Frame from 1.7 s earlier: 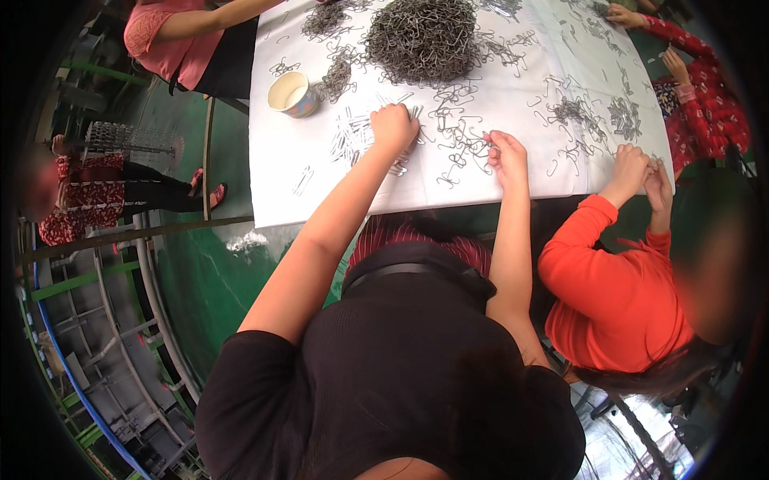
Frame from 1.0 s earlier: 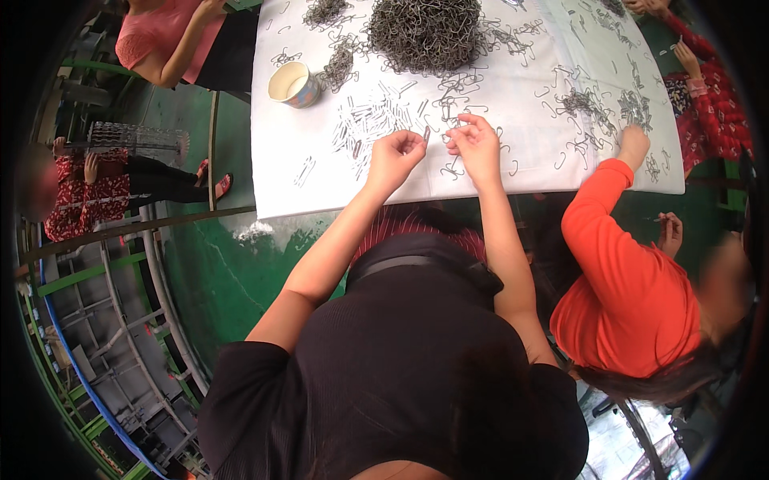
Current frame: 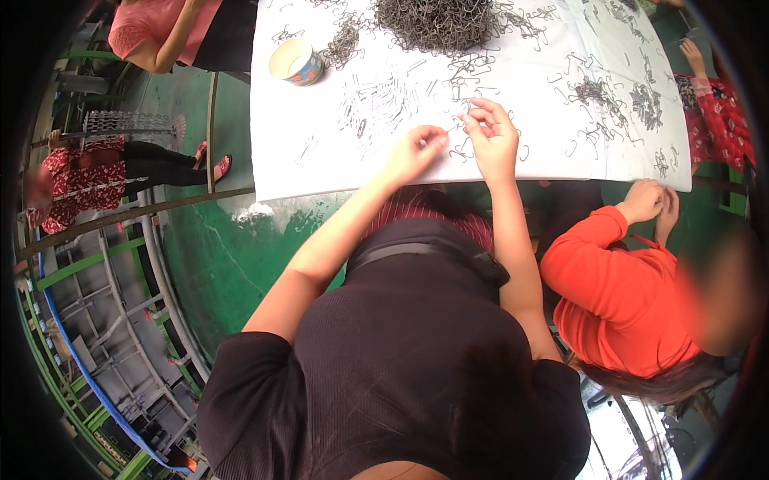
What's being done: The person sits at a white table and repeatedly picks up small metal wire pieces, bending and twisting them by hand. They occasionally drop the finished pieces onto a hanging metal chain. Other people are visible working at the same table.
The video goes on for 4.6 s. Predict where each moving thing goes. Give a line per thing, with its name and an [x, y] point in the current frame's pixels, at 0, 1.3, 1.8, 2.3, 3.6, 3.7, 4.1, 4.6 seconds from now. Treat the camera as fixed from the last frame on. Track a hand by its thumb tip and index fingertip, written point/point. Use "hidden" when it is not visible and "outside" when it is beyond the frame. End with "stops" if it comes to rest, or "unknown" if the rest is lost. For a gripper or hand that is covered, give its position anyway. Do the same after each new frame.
linked metal hook and clip chain: [459, 124] [427, 132] [394, 135] [407, 131] [500, 129] [488, 133] [458, 131] [431, 114]
flat metal clip: hidden hidden hidden hidden [431, 91] [438, 92] [452, 103] hidden
bent wire hook: hidden hidden [467, 84] [474, 111] hidden hidden hidden hidden
left hand: [443, 142]/[441, 137] [420, 120]/[421, 123] [386, 132]/[384, 130] [403, 132]/[402, 128] [427, 89]/[425, 90] [431, 89]/[430, 89] [444, 108]/[446, 105] [426, 120]/[422, 111]
right hand: [467, 118]/[472, 102] [438, 137]/[439, 125] [465, 96]/[470, 98] [477, 89]/[476, 93] [514, 132]/[511, 127] [503, 128]/[502, 125] [461, 129]/[460, 128] [492, 108]/[493, 99]

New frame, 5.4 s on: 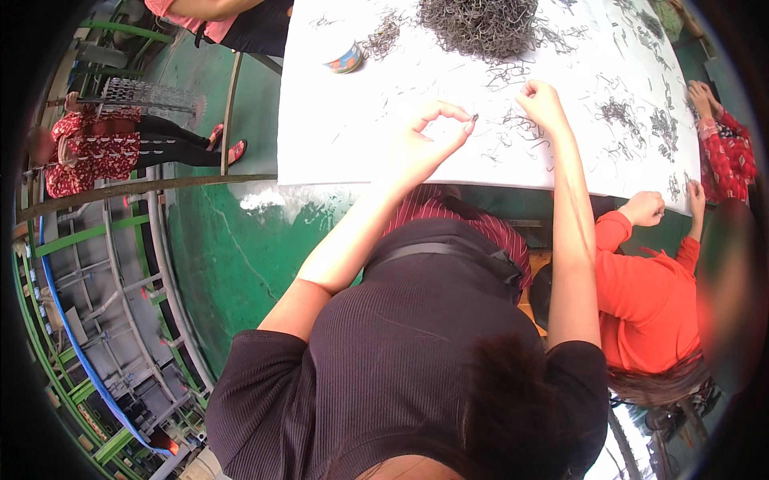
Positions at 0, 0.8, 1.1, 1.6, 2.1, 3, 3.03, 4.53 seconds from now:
linked metal hook and clip chain: [473, 120] [480, 135] [505, 115] [526, 127] [503, 125] [488, 127] [485, 127] [496, 219]
flat metal clip: hidden hidden hidden [444, 99] [491, 105] [487, 109] [484, 108] hidden
bent wire hook: [521, 95] [488, 121] hidden hidden hidden hidden hidden hidden
left hand: [469, 129]/[465, 122] [475, 142]/[473, 135] [464, 132]/[464, 124] [446, 109]/[434, 105] [491, 117]/[484, 114] [486, 123]/[481, 117] [485, 122]/[479, 116] [491, 223]/[486, 215]
right hand: [522, 96]/[524, 98] [490, 110]/[489, 118] [502, 120]/[506, 122] [527, 137]/[535, 135] [508, 132]/[512, 132] [489, 132]/[495, 128] [487, 134]/[493, 128] [533, 119]/[537, 117]

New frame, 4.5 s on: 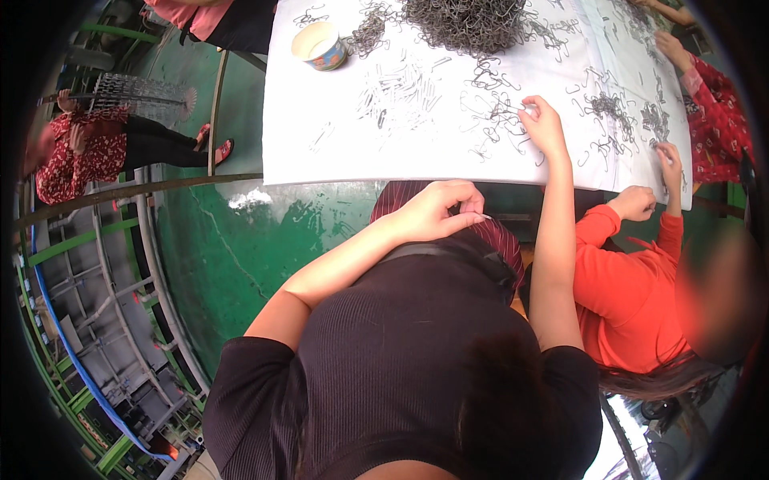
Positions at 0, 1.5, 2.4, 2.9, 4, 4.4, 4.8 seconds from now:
linked metal hook and clip chain: [484, 217] [481, 201] [482, 190] [486, 191] [489, 184] [486, 183] [485, 177]
flat metal clip: hidden hidden hidden hidden hidden [426, 111] [491, 147]
bent wire hook: [524, 109] [483, 189] [484, 169] [488, 167] hidden hidden hidden
left hand: [479, 221]/[474, 213] [474, 208]/[470, 204] [474, 198]/[471, 195] [479, 197]/[475, 193] [422, 126]/[416, 123] [428, 108]/[426, 106] [482, 147]/[488, 151]
right hand: [522, 114]/[525, 111] [493, 182]/[488, 171] [487, 172]/[485, 163] [492, 169]/[489, 161] [499, 185]/[516, 157] [494, 185]/[502, 161] [495, 178]/[499, 166]

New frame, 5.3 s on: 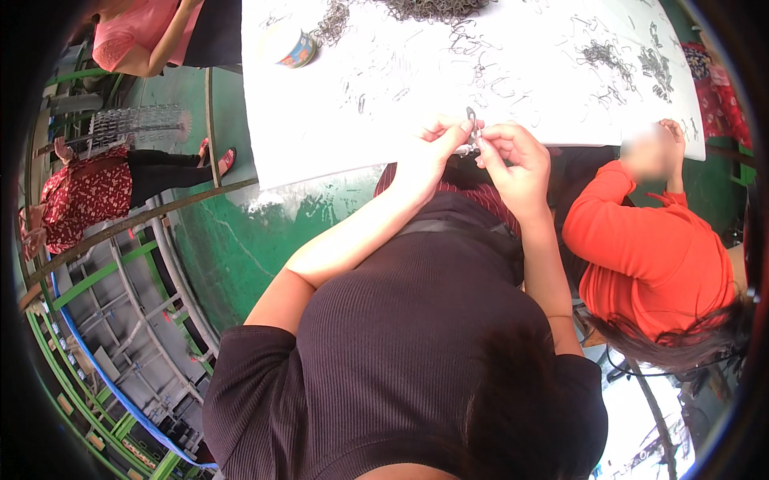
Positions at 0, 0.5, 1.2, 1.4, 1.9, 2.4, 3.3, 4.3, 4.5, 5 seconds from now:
linked metal hook and clip chain: [470, 145] [468, 141] [464, 151] [461, 151] [466, 156] [473, 155] [478, 152] [456, 141] [453, 133] [459, 148]
flat metal clip: hidden hidden hidden hidden hidden hidden [403, 93] [456, 128] hidden hidden
bent wire hook: hidden hidden [501, 78] [505, 79] [517, 94] [479, 144] hidden hidden hidden hidden
left hand: [465, 125]/[471, 123] [468, 132]/[469, 124] [458, 160]/[461, 153] [458, 160]/[462, 153] [465, 163]/[467, 158] [467, 161]/[470, 154] [404, 95]/[395, 94] [453, 133]/[458, 126] [450, 141]/[455, 133] [457, 156]/[458, 151]
right hand: [483, 141]/[486, 136] [477, 146]/[478, 140] [506, 81]/[507, 78] [509, 80]/[510, 78] [517, 83]/[518, 89] [485, 145]/[484, 148] [491, 154]/[493, 148] [469, 149]/[470, 140] [499, 113]/[501, 102] [511, 74]/[516, 77]

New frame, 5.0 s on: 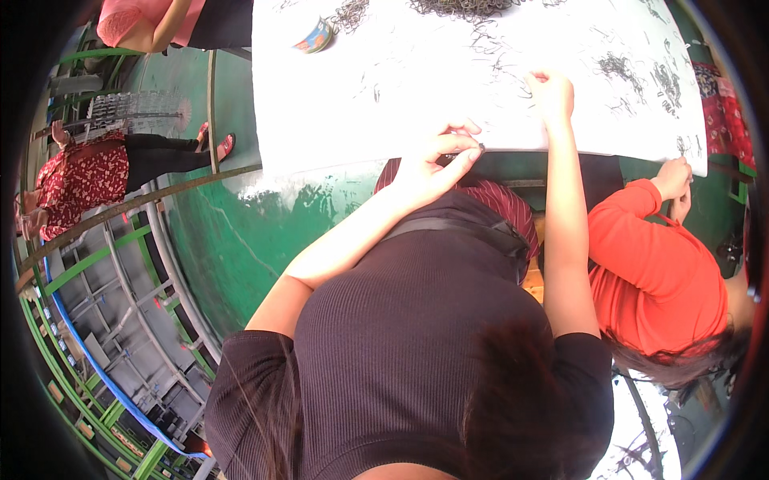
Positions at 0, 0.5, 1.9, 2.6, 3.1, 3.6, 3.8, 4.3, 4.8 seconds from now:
linked metal hook and clip chain: [479, 148] [477, 138] [479, 147] [469, 156] [457, 155] [461, 148] [461, 147] [458, 149] [463, 158]
flat metal clip: hidden hidden hidden [375, 104] [446, 124] [456, 132] [457, 134] hidden hidden
bent wire hook: [529, 82] [487, 131] [490, 135] hidden hidden hidden hidden hidden hidden
left hand: [477, 156]/[478, 151] [471, 146]/[474, 139] [475, 159]/[478, 148] [372, 113]/[369, 107] [438, 127]/[445, 126] [454, 136]/[451, 132] [454, 135]/[451, 132] [457, 154]/[456, 149] [463, 164]/[463, 158]
right hand: [528, 77]/[532, 81] [499, 134]/[504, 145] [485, 142]/[491, 147] [469, 161]/[483, 166] [466, 161]/[477, 163] [469, 158]/[478, 158] [469, 158]/[478, 156] [500, 105]/[505, 92] [504, 84]/[513, 87]

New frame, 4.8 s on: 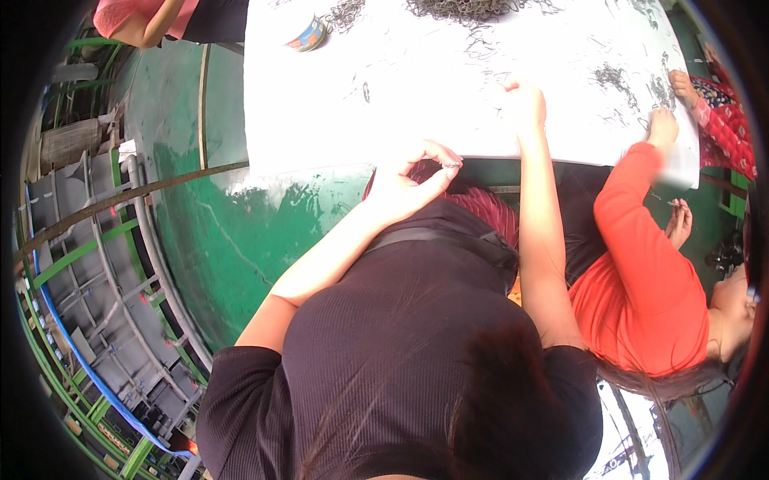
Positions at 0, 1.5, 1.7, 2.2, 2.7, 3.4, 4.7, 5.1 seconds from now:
linked metal hook and clip chain: [452, 166] [466, 165] [474, 159] [461, 162] [459, 166] [455, 165] [454, 159] [461, 161]
flat metal clip: hidden hidden hidden hidden [371, 116] [428, 129] hidden hidden
bent wire hook: [505, 89] [478, 166] [478, 155] hidden hidden hidden hidden hidden
left hand: [451, 171]/[451, 165] [466, 174]/[469, 165] [465, 169]/[467, 160] [398, 123]/[386, 106] [372, 118]/[367, 116] [420, 127]/[421, 122] [457, 167]/[462, 161] [459, 170]/[465, 163]
right hand: [498, 90]/[506, 93] [492, 151]/[488, 155] [488, 150]/[489, 150] [465, 177]/[480, 173] [461, 172]/[470, 169] [464, 170]/[469, 166] [523, 115]/[530, 117] [535, 109]/[539, 113]

